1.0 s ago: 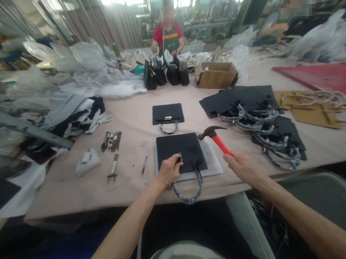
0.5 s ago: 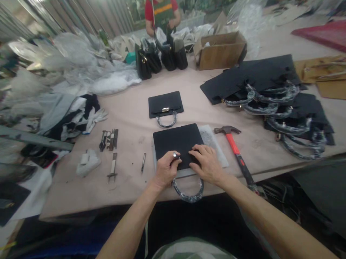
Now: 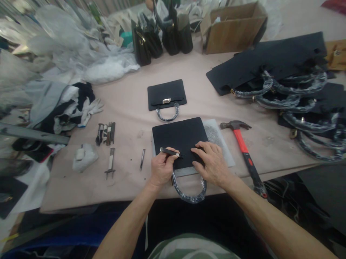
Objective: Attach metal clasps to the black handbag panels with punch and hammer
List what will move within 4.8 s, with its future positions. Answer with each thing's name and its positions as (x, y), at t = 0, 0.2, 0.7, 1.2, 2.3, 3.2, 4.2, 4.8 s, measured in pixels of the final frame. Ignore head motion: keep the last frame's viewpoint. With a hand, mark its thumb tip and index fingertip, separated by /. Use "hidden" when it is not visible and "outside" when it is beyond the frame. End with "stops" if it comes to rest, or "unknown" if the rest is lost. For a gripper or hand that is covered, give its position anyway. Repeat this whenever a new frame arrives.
flat dark steel punch: (169, 152) (175, 151) (180, 154) (179, 151) (185, 152) (182, 150) (123, 152) (123, 152)
thin round steel punch: (142, 159) (142, 159) (142, 159) (142, 159) (142, 159) (142, 159) (142, 157) (174, 148)
left hand: (176, 155)/(178, 154) (180, 155)/(182, 154) (182, 156)/(185, 154) (182, 154)/(185, 152) (186, 156)/(188, 154) (183, 149)/(183, 150) (143, 156)/(142, 159) (181, 149)/(180, 150)
right hand: (194, 161)/(191, 151) (194, 161)/(192, 151) (194, 161)/(192, 151) (235, 147)/(238, 140) unknown

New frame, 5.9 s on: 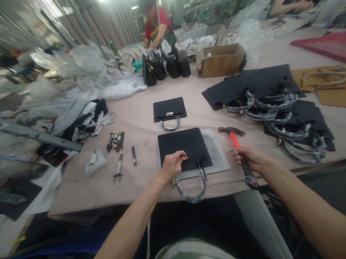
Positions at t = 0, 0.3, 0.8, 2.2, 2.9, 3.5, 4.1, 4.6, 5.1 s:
claw hammer with red and black handle: (239, 150) (231, 153) (215, 168) (238, 150) stops
black handbag panel with wrapped handle: (184, 150) (184, 150) (184, 150) (203, 117) (245, 84) stops
black handbag panel with gold clasp and handle: (170, 109) (170, 109) (170, 109) (170, 109) (169, 109) (172, 135) (182, 150) stops
thin round steel punch: (183, 155) (184, 155) (183, 157) (149, 151) (137, 158) (135, 160) (135, 161) (135, 164) (135, 164)
left hand: (183, 157)/(186, 160) (185, 158)/(187, 160) (184, 158)/(187, 160) (149, 149)/(152, 152) (136, 160)/(136, 159) (136, 162)/(136, 160) (135, 164)/(136, 160) (116, 166)/(115, 166) unknown
right hand: (230, 149)/(234, 150) (222, 156)/(229, 164) (220, 166)/(228, 175) (251, 124)/(243, 108) (177, 133)/(172, 126) (185, 156)/(184, 160) (197, 196)/(195, 198) (177, 162)/(174, 155) (177, 163)/(171, 157)

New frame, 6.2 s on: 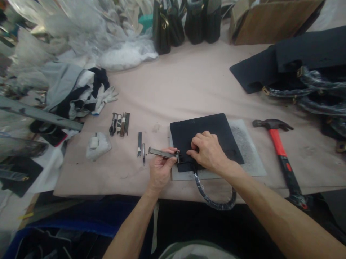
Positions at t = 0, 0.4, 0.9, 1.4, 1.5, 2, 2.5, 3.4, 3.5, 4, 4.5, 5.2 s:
claw hammer with red and black handle: (281, 152) (281, 152) (281, 152) (281, 152) (281, 152) (281, 152) (281, 152) (281, 152) (281, 152) (281, 152) (295, 157) outside
two-pronged metal punch with taped shank: (163, 153) (162, 156) (166, 155) (166, 155) (167, 155) (171, 154) (171, 146) (173, 147) (174, 148) (180, 151) (186, 149) (186, 148)
left hand: (176, 156)/(175, 155) (173, 159)/(172, 156) (177, 158)/(175, 156) (178, 159)/(176, 156) (179, 159)/(177, 156) (182, 158)/(181, 156) (182, 156)/(181, 153) (181, 156)/(182, 154) (182, 156)/(183, 154) (185, 159)/(187, 157) (187, 159)/(189, 158) (187, 160)/(189, 159)
right hand: (189, 152)/(195, 151) (186, 152)/(193, 147) (185, 153)/(188, 147) (186, 151)/(190, 148) (186, 151)/(191, 148) (200, 158)/(192, 155) (200, 174)/(191, 169) (196, 175)/(186, 166) (196, 176)/(187, 167) (252, 159)/(248, 150) (289, 149)/(298, 158) unknown

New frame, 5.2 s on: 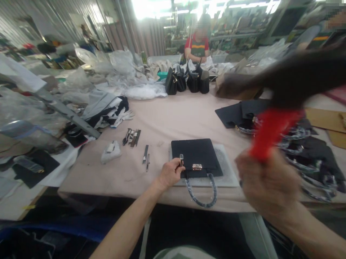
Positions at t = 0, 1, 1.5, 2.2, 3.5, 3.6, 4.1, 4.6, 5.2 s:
claw hammer with red and black handle: (265, 144) (249, 172) (249, 172) (249, 172) (249, 172) (249, 172) (249, 172) (249, 172) (269, 164)
black handbag panel with gold clasp and handle: (196, 158) (194, 158) (189, 159) stops
two-pronged metal punch with taped shank: (182, 160) (190, 160) (204, 150) (196, 148) (211, 153) (211, 153) (212, 154) (217, 160) (218, 163)
left hand: (182, 168)/(184, 167) (183, 166)/(183, 164) (199, 160)/(199, 160) (196, 159)/(197, 160) (204, 165)/(206, 164) (204, 165)/(206, 164) (205, 165)/(206, 164) (207, 168)/(208, 167) (208, 170)/(210, 169)
right hand: (244, 153)/(241, 165) (216, 171)/(216, 165) (210, 173)/(209, 169) (204, 166)/(207, 164) (217, 169)/(214, 167) (219, 176)/(212, 175) (216, 181)/(206, 176) (236, 180)/(230, 174) (262, 165)/(262, 174)

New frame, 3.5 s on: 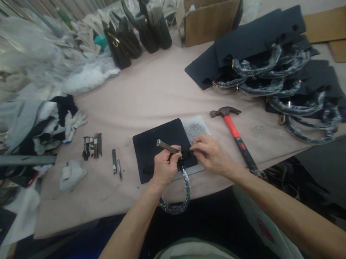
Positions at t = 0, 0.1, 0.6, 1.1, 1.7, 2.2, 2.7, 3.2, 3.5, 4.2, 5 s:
claw hammer with red and black handle: (237, 137) (237, 137) (237, 137) (237, 137) (256, 128) (246, 139) (238, 148) (232, 137) stops
two-pronged metal punch with taped shank: (169, 147) (169, 147) (170, 147) (176, 153) (183, 151) (184, 149) (187, 148) (170, 143) (99, 151) (95, 177) (95, 177)
left hand: (178, 153)/(180, 151) (178, 153)/(181, 151) (179, 152)/(181, 150) (182, 156)/(184, 153) (185, 157)/(187, 154) (185, 156)/(187, 157) (186, 155)/(188, 156) (174, 148)/(177, 148) (112, 154)/(113, 162) (148, 174)/(153, 172) (147, 181)/(156, 174)
right hand: (196, 151)/(191, 151) (199, 160)/(191, 160) (198, 165)/(186, 163) (219, 158)/(211, 153) (247, 137)/(249, 147) unknown

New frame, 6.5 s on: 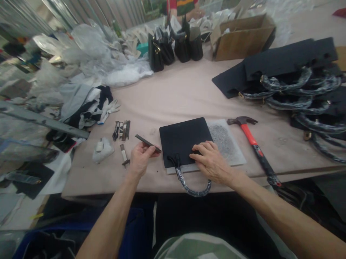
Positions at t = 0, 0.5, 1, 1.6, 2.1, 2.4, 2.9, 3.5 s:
flat dark steel punch: (147, 143) (173, 146) (169, 145) (173, 148) (177, 149) (180, 148) (179, 151) (175, 149)
left hand: (155, 146)/(152, 145) (179, 150)/(179, 148) (177, 149)/(176, 147) (179, 151)/(181, 150) (182, 152)/(183, 150) (184, 152)/(185, 150) (183, 153)/(183, 151) (181, 153)/(181, 150)
right hand: (198, 159)/(190, 157) (197, 159)/(187, 157) (187, 150)/(190, 149) (186, 150)/(189, 147) (189, 149)/(188, 147) (190, 147)/(189, 146) (189, 150)/(187, 145) (187, 148)/(185, 143)

